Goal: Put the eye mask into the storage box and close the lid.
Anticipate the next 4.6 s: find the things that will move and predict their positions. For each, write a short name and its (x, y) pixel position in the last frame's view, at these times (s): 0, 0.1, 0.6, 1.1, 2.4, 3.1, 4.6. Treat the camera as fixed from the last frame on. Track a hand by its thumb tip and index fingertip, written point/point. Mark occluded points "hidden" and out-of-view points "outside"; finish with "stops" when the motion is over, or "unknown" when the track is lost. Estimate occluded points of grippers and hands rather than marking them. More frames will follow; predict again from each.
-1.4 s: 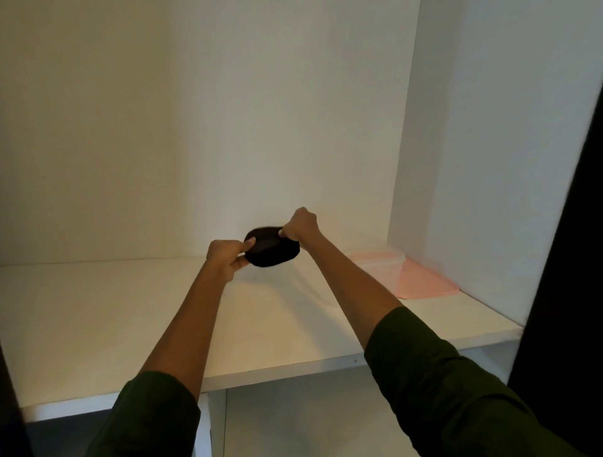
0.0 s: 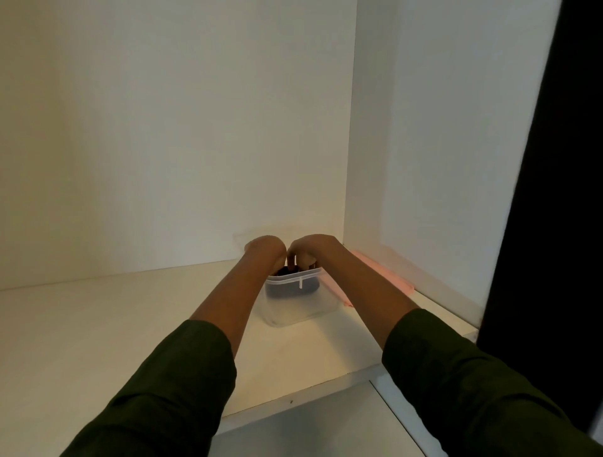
pink plastic lid: (375, 276) (375, 276) (375, 276) (351, 279) (325, 188) (274, 237) (288, 252)
left hand: (268, 269)/(267, 263) (269, 268)/(268, 263) (264, 219)/(263, 221) (248, 238)/(235, 233) (234, 231)/(235, 234) (235, 229)/(233, 235) (248, 239)/(237, 234)
right hand: (299, 272)/(295, 267) (299, 271)/(294, 266) (356, 220)/(354, 223) (389, 281)/(393, 278) (380, 168)/(398, 159) (326, 234)/(330, 237) (342, 254)/(349, 253)

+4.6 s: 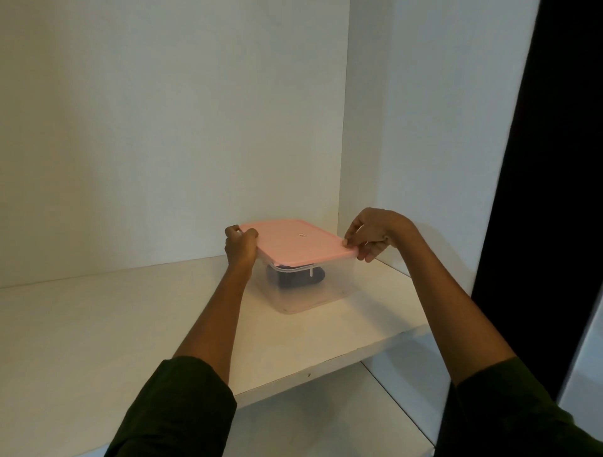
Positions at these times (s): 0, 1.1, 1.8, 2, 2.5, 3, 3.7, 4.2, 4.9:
black eye mask: (298, 277) (302, 282) (294, 285) (295, 285) hidden hidden (325, 261) (341, 251) (344, 250)
pink plastic lid: (297, 241) (299, 245) (297, 247) (296, 247) (295, 241) (299, 243) (319, 230) (338, 224) (337, 223)
clear plastic storage box: (301, 276) (305, 281) (302, 285) (301, 285) (279, 281) (281, 282) (322, 259) (338, 249) (340, 249)
left hand: (251, 232)/(239, 228) (243, 227)/(244, 232) (246, 227)/(243, 234) (247, 227)/(243, 234) (244, 224)/(252, 239) (242, 223)/(256, 236) (243, 226)/(249, 238) (263, 228)/(269, 245) (278, 227)/(272, 237)
right hand: (343, 244)/(348, 243) (300, 212)/(300, 225) (292, 218)/(311, 227) (299, 214)/(312, 232) (270, 289)/(267, 260) (282, 280)/(270, 256) (343, 260)/(323, 233) (363, 249)/(347, 230) (364, 249)/(346, 228)

